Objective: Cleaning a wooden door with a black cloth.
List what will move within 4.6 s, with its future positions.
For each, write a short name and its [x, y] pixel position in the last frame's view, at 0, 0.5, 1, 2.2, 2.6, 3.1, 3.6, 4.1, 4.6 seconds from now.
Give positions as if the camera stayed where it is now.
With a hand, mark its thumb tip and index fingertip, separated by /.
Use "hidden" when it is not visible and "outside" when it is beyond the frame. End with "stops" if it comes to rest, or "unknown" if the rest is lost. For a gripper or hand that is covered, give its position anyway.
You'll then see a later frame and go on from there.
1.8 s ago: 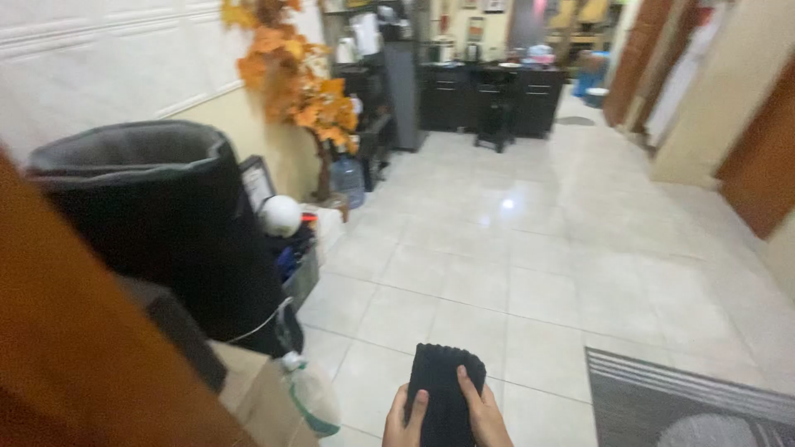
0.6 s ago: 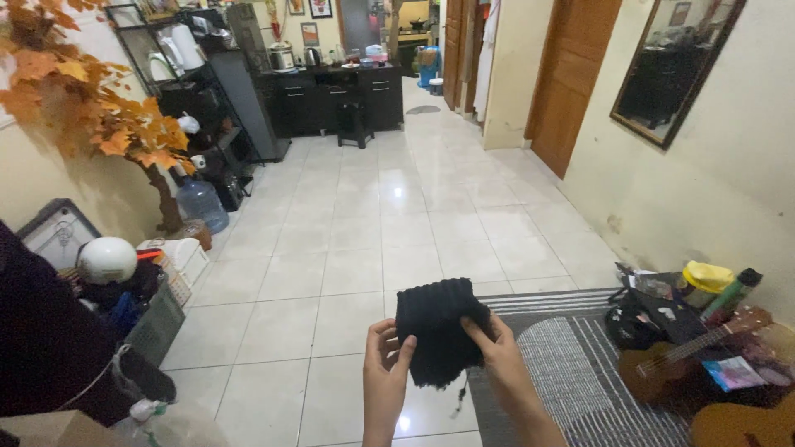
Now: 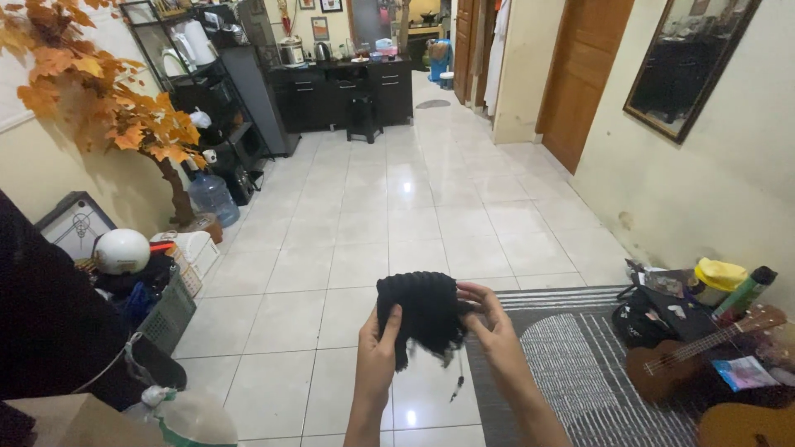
black knitted cloth: [421, 314] [446, 318] [441, 316] [440, 327] [435, 324] [336, 369] outside outside outside
left hand: [396, 305]/[409, 297] [431, 301]/[438, 287] [427, 300]/[430, 280] [429, 303]/[433, 299] [416, 304]/[424, 296] [324, 352]/[314, 331] outside outside outside
right hand: [461, 310]/[456, 289] [479, 308]/[462, 302] [483, 317]/[473, 298] [456, 319]/[457, 296] [450, 322]/[452, 287] [351, 344]/[348, 325] outside outside outside

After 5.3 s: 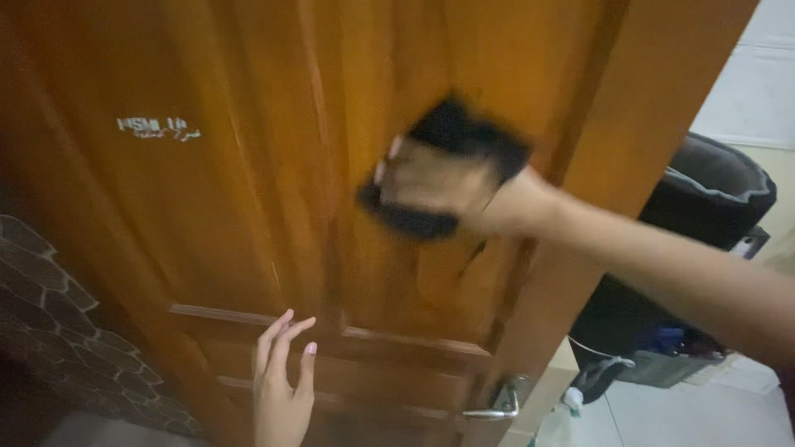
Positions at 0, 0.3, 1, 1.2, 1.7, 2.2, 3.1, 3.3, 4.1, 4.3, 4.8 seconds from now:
black knitted cloth: [441, 168] [372, 101] [330, 67] [227, 239] [194, 48] [232, 203] [121, 30] [81, 33] [156, 151] [163, 244] [200, 228]
left hand: [311, 344]/[310, 321] [260, 311]/[249, 279] [103, 229]/[17, 203] [96, 221]/outside [104, 224]/outside [114, 215]/[7, 203] [118, 214]/[5, 196] [110, 214]/outside [101, 210]/outside [99, 207]/outside [95, 205]/outside
right hand: [464, 179]/[391, 188] [377, 141]/[298, 125] [325, 97]/[313, 48] [213, 252]/[151, 242] [175, 80]/[112, 0] [234, 177]/[172, 189] [166, 54]/[40, 14] [113, 62]/outside [162, 158]/[130, 112] [164, 245]/[149, 209] [192, 224]/[211, 191]

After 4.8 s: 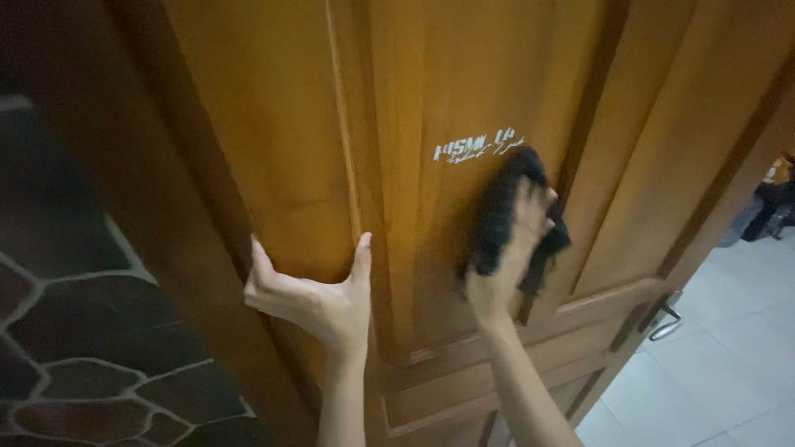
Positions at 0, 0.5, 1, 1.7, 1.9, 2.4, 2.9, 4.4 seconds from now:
black knitted cloth: [515, 223] [471, 336] [428, 321] [505, 284] [531, 320] [735, 154] [633, 240] [540, 288]
left hand: [367, 236]/[256, 240] [373, 236]/[263, 241] [372, 238]/[266, 240] [367, 242]/[262, 251] [367, 256]/[277, 259] [569, 269]/[555, 226] [573, 273]/[552, 231] [475, 320]/[427, 295]
right hand: [494, 223]/[524, 181] [457, 354]/[451, 318] [428, 329]/[398, 308] [504, 293]/[480, 267] [530, 316]/[520, 287] [714, 166]/[742, 130] [623, 257]/[605, 233] [536, 234]/[491, 229]

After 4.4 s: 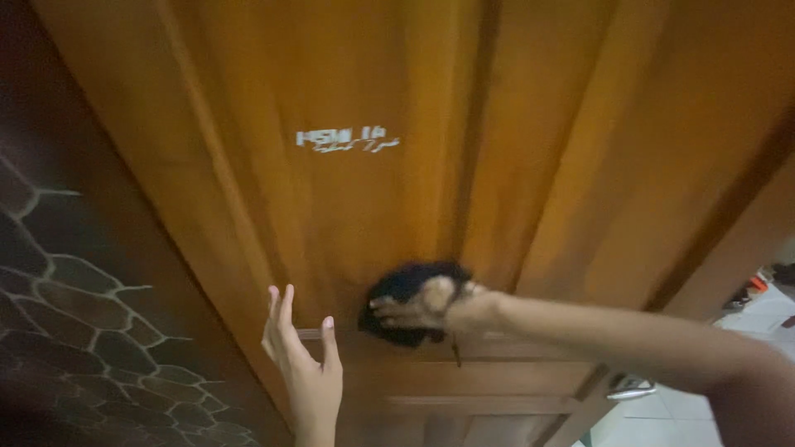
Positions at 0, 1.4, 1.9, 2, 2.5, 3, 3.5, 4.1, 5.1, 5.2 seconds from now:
black knitted cloth: [414, 303] [243, 286] [393, 176] [425, 168] [473, 303] [518, 334] [695, 192] [740, 189] [597, 409] [601, 414]
left hand: [331, 319]/[286, 287] [200, 341]/[191, 308] [250, 335]/[225, 297] [266, 332]/[244, 295] [334, 336]/[320, 300] [416, 330]/[405, 296] [504, 327]/[493, 290] [550, 316]/[533, 276] [597, 371]/[578, 340] [584, 386]/[564, 355]
right hand: [423, 251]/[382, 239] [269, 303]/[197, 285] [378, 193]/[372, 151] [387, 202]/[398, 145] [478, 317]/[466, 284] [498, 351]/[506, 320] [674, 205]/[696, 162] [736, 215]/[730, 172] [604, 408]/[590, 380] [622, 389]/[611, 369]

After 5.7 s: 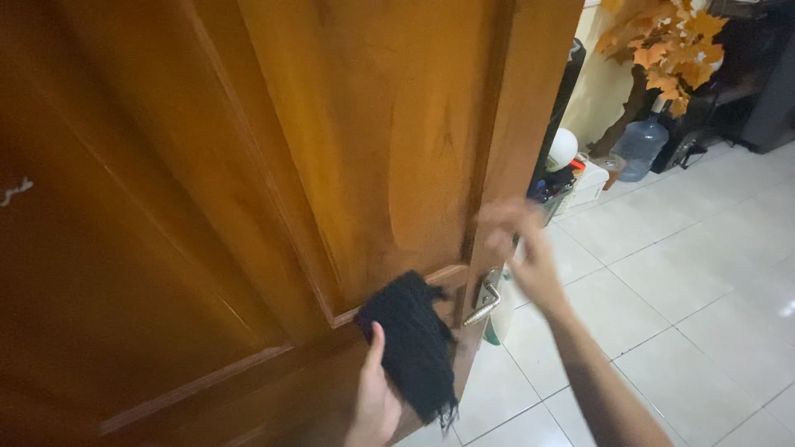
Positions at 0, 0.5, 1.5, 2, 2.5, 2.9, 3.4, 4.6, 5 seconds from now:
black knitted cloth: [410, 345] [335, 151] [399, 1] [376, 59] [419, 160] [484, 31] [459, 218] [472, 53] [467, 206]
left hand: [377, 326]/[414, 320] [411, 199]/[396, 179] [429, 73]/outside [397, 134]/[459, 50] [438, 197]/[459, 132] [502, 103]/outside [477, 251]/[484, 195] [497, 104]/[504, 16] [468, 225]/[500, 187]
right hand: [490, 241]/[486, 220] [561, 136]/[531, 129] [574, 138]/[537, 139] [552, 144]/[511, 147] [533, 146]/[492, 157] [532, 142]/[495, 160] [532, 143]/[489, 144] [534, 137]/[495, 146] [531, 140]/[493, 157]

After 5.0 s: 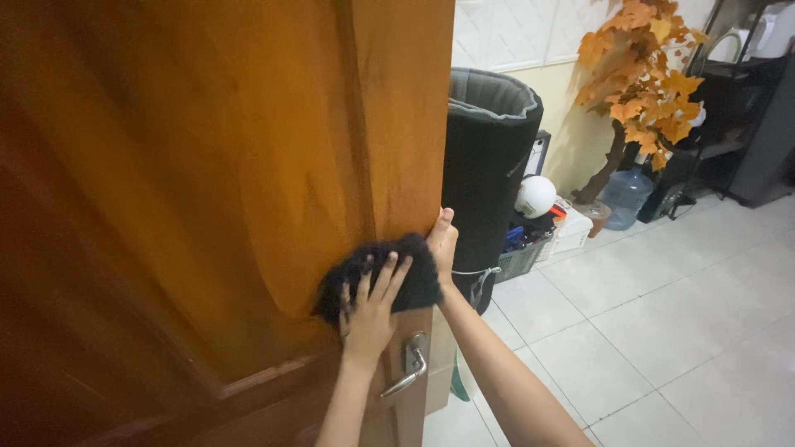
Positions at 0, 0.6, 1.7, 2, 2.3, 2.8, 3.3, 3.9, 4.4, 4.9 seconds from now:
black knitted cloth: [379, 281] [232, 188] [320, 327] [78, 245] [125, 321] outside [80, 435] outside outside [238, 349]
left hand: [384, 299]/[410, 263] [279, 207]/[246, 144] [309, 335]/[355, 309] [135, 274]/[101, 210] [181, 343]/[149, 290] outside outside/[79, 417] outside outside [280, 369]/[250, 322]
right hand: [447, 213]/[417, 226] [443, 215]/[412, 208] [437, 217]/[407, 221] [441, 217]/[414, 218] [448, 215]/[422, 220] [473, 229]/[462, 212] [480, 226]/[465, 207] [486, 221]/[471, 206] [485, 222]/[463, 208] [468, 223]/[444, 213]

